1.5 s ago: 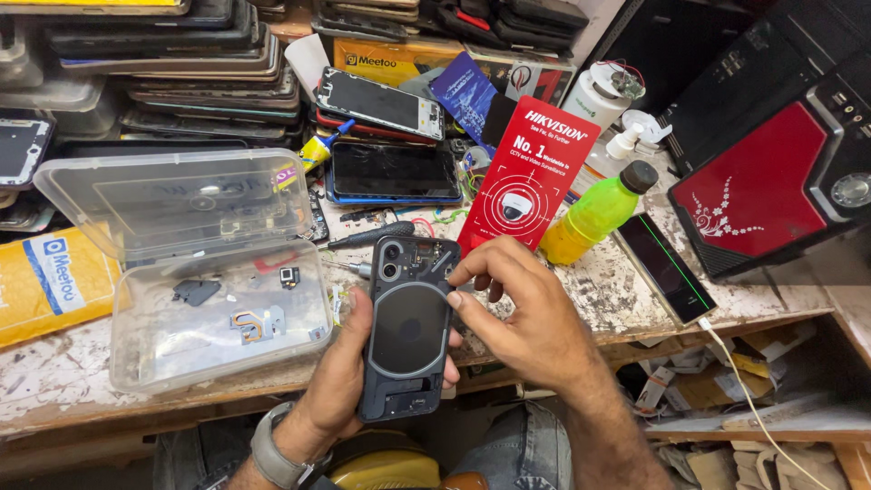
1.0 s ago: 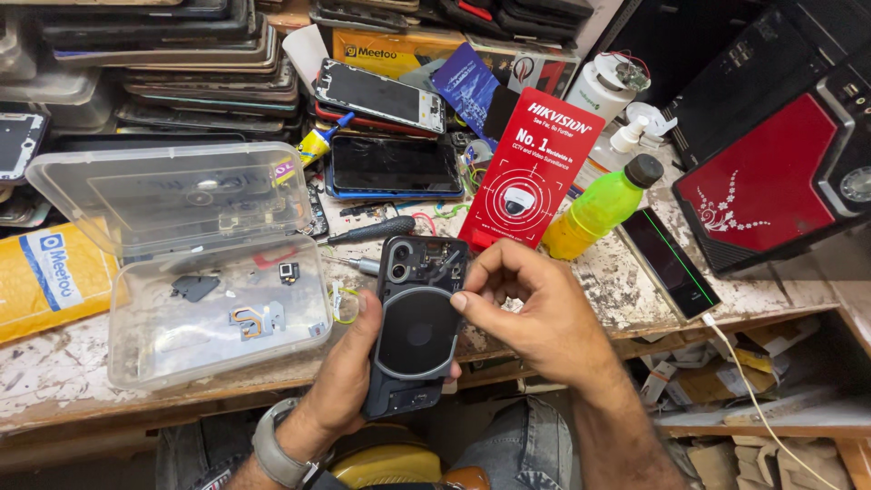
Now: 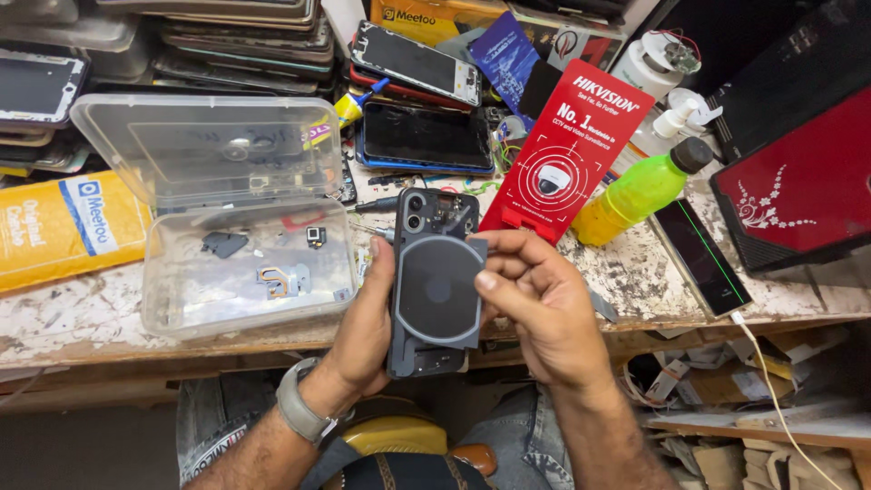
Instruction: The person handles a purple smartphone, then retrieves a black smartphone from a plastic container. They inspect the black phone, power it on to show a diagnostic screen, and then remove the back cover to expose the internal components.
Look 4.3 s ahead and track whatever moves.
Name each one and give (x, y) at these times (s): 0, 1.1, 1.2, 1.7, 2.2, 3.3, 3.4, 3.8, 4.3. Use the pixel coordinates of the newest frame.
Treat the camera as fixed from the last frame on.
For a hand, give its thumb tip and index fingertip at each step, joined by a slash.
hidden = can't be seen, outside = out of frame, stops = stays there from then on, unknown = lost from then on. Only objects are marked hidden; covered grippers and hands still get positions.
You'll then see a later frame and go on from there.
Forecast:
black smartphone with exposed internals: (435, 283) (443, 280) (441, 278) (446, 275) (447, 276) (447, 280) (448, 280) (452, 275) (465, 272)
left hand: (379, 241)/(452, 252) (444, 289)/(407, 207) (438, 295)/(405, 207) (446, 312)/(407, 208) (453, 314)/(407, 208) (449, 313)/(409, 210) (444, 314)/(409, 212) (444, 309)/(420, 209) (447, 301)/(425, 210)
right hand: (484, 276)/(472, 245) (492, 300)/(476, 276) (498, 304)/(485, 282) (480, 350)/(482, 323) (477, 352)/(481, 328) (476, 352)/(478, 330) (475, 352)/(478, 331) (485, 351)/(483, 337) (483, 352)/(492, 333)

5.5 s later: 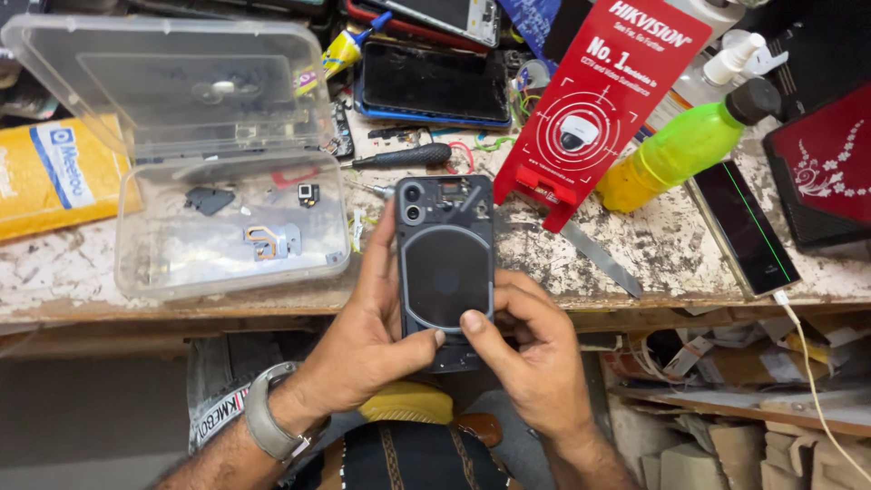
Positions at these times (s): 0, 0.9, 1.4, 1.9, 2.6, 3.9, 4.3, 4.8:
black smartphone with exposed internals: (446, 272) (440, 291) (439, 297) (455, 293) (438, 288) (441, 273) stops
left hand: (433, 337)/(392, 194) (412, 348)/(389, 242) (404, 355)/(380, 251) (417, 317)/(418, 288) (418, 316)/(405, 286) (424, 317)/(403, 287) stops
right hand: (469, 320)/(465, 315) (454, 338)/(453, 321) (449, 345)/(450, 326) (490, 316)/(490, 299) (469, 334)/(489, 308) (450, 343)/(460, 326) stops

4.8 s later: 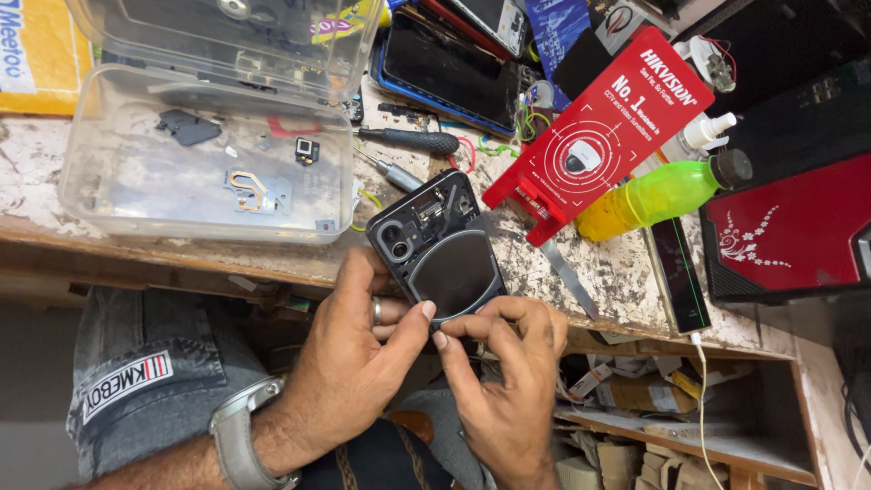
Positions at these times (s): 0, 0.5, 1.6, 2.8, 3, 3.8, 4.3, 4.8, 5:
left hand: (426, 311)/(406, 278) (429, 314)/(405, 284) (430, 322)/(406, 275) (429, 320)/(403, 250) (433, 321)/(408, 255) (433, 325)/(407, 259) (431, 329)/(403, 267) (429, 325)/(396, 248) (430, 333)/(396, 259)
right hand: (440, 339)/(451, 327) (441, 344)/(452, 330) (442, 346)/(452, 329) (442, 344)/(455, 330) (445, 343)/(458, 333) (445, 347)/(458, 336) (443, 349)/(456, 336) (442, 349)/(460, 335) (445, 351)/(463, 343)

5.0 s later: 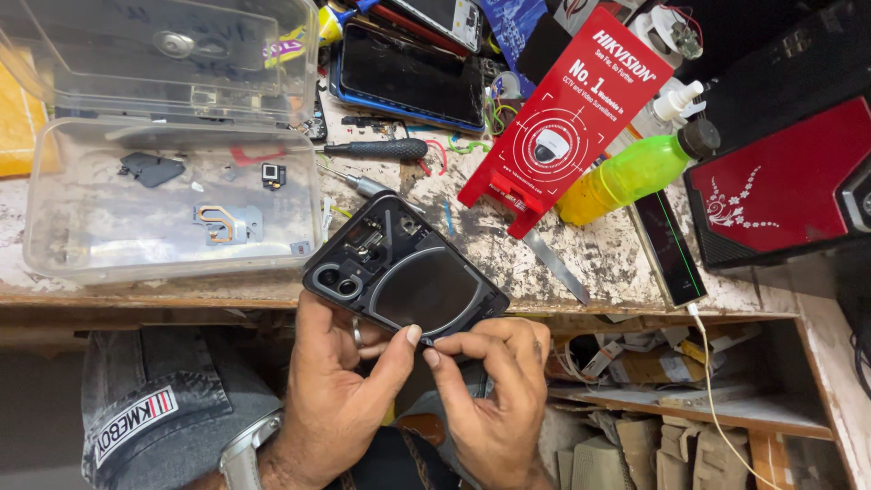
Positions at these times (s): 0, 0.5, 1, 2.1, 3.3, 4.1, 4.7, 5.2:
black smartphone with exposed internals: (415, 280) (409, 286) (396, 291) (400, 306) (392, 323) (381, 372) (393, 382) (402, 384)
left hand: (411, 338)/(369, 270) (409, 345)/(361, 279) (400, 349)/(337, 278) (403, 360)/(333, 288) (381, 394)/(358, 302) (354, 447)/(361, 339) (365, 460)/(377, 351) (370, 458)/(384, 349)
right hand: (431, 354)/(446, 343) (430, 360)/(444, 354) (434, 367)/(460, 350) (439, 371)/(462, 362) (458, 357)/(464, 326) (411, 382)/(415, 335) (419, 383)/(426, 332) (427, 395)/(431, 343)

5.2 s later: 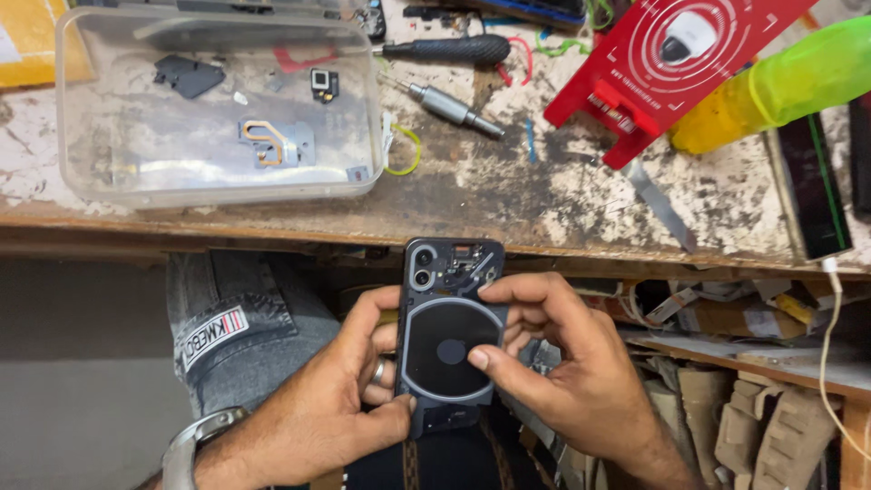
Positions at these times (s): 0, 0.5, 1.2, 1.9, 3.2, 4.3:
black smartphone with exposed internals: (450, 340) (458, 341) (468, 347) (478, 349) (480, 357) (471, 352)
left hand: (413, 414)/(432, 298) (414, 418)/(438, 303) (413, 423)/(443, 302) (428, 430)/(447, 307) (430, 429)/(454, 316) (393, 444)/(423, 318)
right hand: (478, 356)/(486, 298) (494, 357)/(498, 324) (499, 366)/(518, 364) (528, 355)/(553, 338) (529, 382)/(562, 356) (475, 430)/(467, 399)

